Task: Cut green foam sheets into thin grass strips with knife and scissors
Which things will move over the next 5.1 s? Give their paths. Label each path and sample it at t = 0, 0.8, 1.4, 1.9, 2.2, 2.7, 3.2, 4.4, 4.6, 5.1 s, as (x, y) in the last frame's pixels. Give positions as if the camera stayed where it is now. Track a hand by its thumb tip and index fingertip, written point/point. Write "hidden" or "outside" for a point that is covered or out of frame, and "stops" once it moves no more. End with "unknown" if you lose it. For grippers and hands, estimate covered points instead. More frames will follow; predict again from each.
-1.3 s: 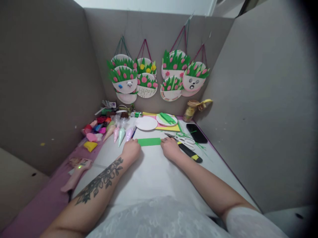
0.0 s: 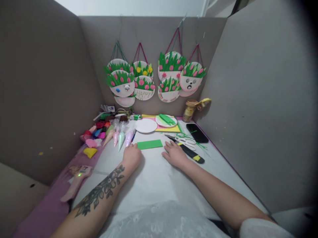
black and yellow utility knife: (188, 151) (180, 147) (180, 145) (181, 146) (176, 144) (175, 146) (175, 147) (176, 143) stops
left hand: (136, 152)/(137, 155) (143, 148)/(145, 148) (146, 147)/(152, 147) (148, 148)/(152, 146) (149, 148)/(154, 147) (155, 146)/(149, 148) (155, 146)/(149, 148) (151, 149)/(155, 148) stops
right hand: (164, 152)/(164, 146) (183, 146)/(180, 144) (181, 148)/(177, 139) (181, 142)/(176, 143) (178, 145)/(174, 140) (177, 147)/(171, 142) (177, 148)/(172, 145) (177, 144)/(171, 140) stops

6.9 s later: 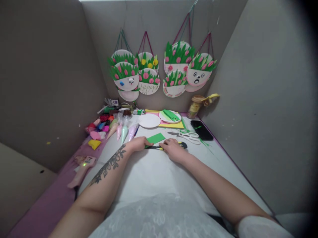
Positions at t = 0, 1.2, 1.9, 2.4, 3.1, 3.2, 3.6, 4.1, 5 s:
thin green strip: hidden (177, 137) (171, 129) (156, 134) (152, 131) (151, 131) (150, 130) (139, 126) (134, 127)
black and yellow utility knife: (165, 147) (194, 147) stops
white-handled scissors: (186, 136) (186, 136) (186, 136) (186, 136) (185, 135) (185, 135) (186, 133) (181, 132) (160, 146)
left hand: (147, 146)/(152, 148) (163, 145)/(161, 151) (158, 142)/(159, 146) (162, 142)/(158, 148) (158, 139)/(155, 144) (158, 139)/(155, 144) (157, 137)/(154, 143) (150, 131)/(149, 135) (148, 130)/(147, 131)
right hand: (165, 149)/(159, 146) (164, 144)/(165, 148) (180, 133)/(183, 135) (166, 145)/(167, 149) (192, 139)/(190, 136) (192, 139)/(190, 137) (191, 137)/(191, 134) (178, 142)/(175, 142) (164, 163)/(163, 158)

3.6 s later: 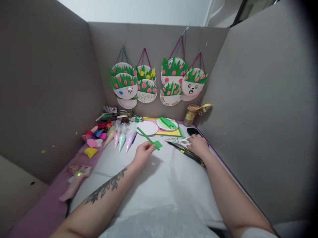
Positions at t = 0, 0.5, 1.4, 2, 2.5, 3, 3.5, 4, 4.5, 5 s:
thin green strip: (148, 138) (137, 134) (132, 134) (133, 135) (133, 133) (135, 133) (136, 133) (137, 133) (139, 133) (141, 133)
white-handled scissors: (183, 141) (178, 140) (158, 155) (157, 153) (158, 152) stops
left hand: (155, 145)/(152, 150) (148, 139)/(147, 143) (146, 137)/(145, 139) (146, 138)/(145, 140) (147, 138)/(146, 140) (147, 138)/(146, 141) (148, 138)/(146, 141) (148, 138)/(146, 142) stops
right hand: (188, 145)/(188, 141) (175, 150)/(173, 150) (162, 172)/(161, 167) (166, 170)/(162, 166) (166, 169)/(163, 166) (167, 169)/(165, 166) (166, 168)/(166, 166) (169, 168)/(168, 166) (171, 168)/(169, 166) (171, 169)/(168, 166)

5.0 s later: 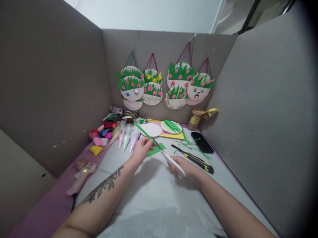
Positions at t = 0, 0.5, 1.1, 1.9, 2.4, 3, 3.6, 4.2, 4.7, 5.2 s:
thin green strip: (146, 134) (146, 134) (168, 158) (161, 149) (158, 148) (139, 133) (138, 135) (139, 135) (142, 134) (144, 133)
white-handled scissors: (164, 154) (165, 154) (175, 146) (171, 149) (170, 151) (164, 156) stops
left hand: (154, 141)/(152, 144) (154, 140)/(152, 144) (158, 154)/(157, 156) (163, 155)/(160, 159) (165, 158)/(160, 162) (149, 136)/(149, 141) (152, 139)/(151, 143) stops
right hand: (174, 172)/(171, 168) (173, 170)/(173, 168) (171, 152)/(171, 157) (167, 164)/(169, 161) (167, 164)/(169, 161) (165, 171)/(164, 168) (168, 174)/(164, 169) (168, 175)/(165, 169) (171, 173)/(169, 169) (168, 170)/(170, 169)

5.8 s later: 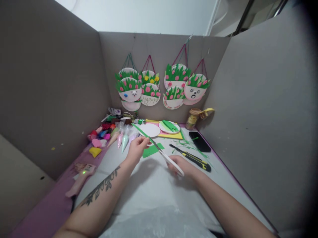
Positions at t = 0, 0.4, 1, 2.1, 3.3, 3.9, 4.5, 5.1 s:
thin green strip: (145, 134) (145, 135) (146, 135) (147, 136) (163, 157) (161, 151) (158, 146) (140, 134)
white-handled scissors: (163, 155) (163, 155) (164, 155) (163, 156) (172, 145) (170, 148) (171, 148) (162, 157)
left hand: (150, 138)/(149, 143) (150, 139)/(149, 143) (151, 140)/(150, 144) (150, 141)/(149, 145) (157, 154)/(158, 157) (165, 156)/(162, 159) (164, 153)/(159, 157) (149, 138)/(149, 139)
right hand: (170, 170)/(170, 168) (172, 172)/(169, 169) (171, 171)/(169, 169) (170, 172)/(168, 169) (167, 156)/(167, 159) (165, 163)/(167, 158) (166, 161)/(169, 158) (162, 173)/(162, 168)

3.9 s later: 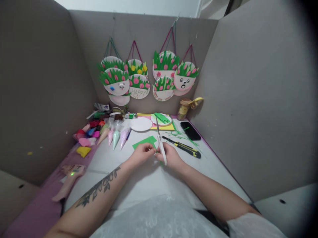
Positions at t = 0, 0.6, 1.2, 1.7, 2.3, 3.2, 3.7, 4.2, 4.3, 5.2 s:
thin green strip: (153, 145) (149, 140) (129, 129) (155, 153) (153, 145) (138, 133) (138, 133) (139, 133) (139, 133) (126, 129)
white-handled scissors: (160, 141) (162, 140) (153, 150) (163, 139) (161, 142) (153, 150) stops
left hand: (156, 149)/(154, 152) (155, 146)/(151, 150) (139, 132)/(138, 134) (149, 147)/(149, 150) (155, 150)/(153, 153) (143, 136)/(139, 135) (144, 137)/(138, 136) (144, 138)/(138, 137) (144, 138)/(138, 137) (133, 130)/(128, 131)
right hand: (157, 155)/(159, 151) (157, 154)/(160, 150) (154, 166)/(154, 161) (157, 153)/(157, 151) (157, 155)/(159, 151) (156, 164)/(156, 160) stops

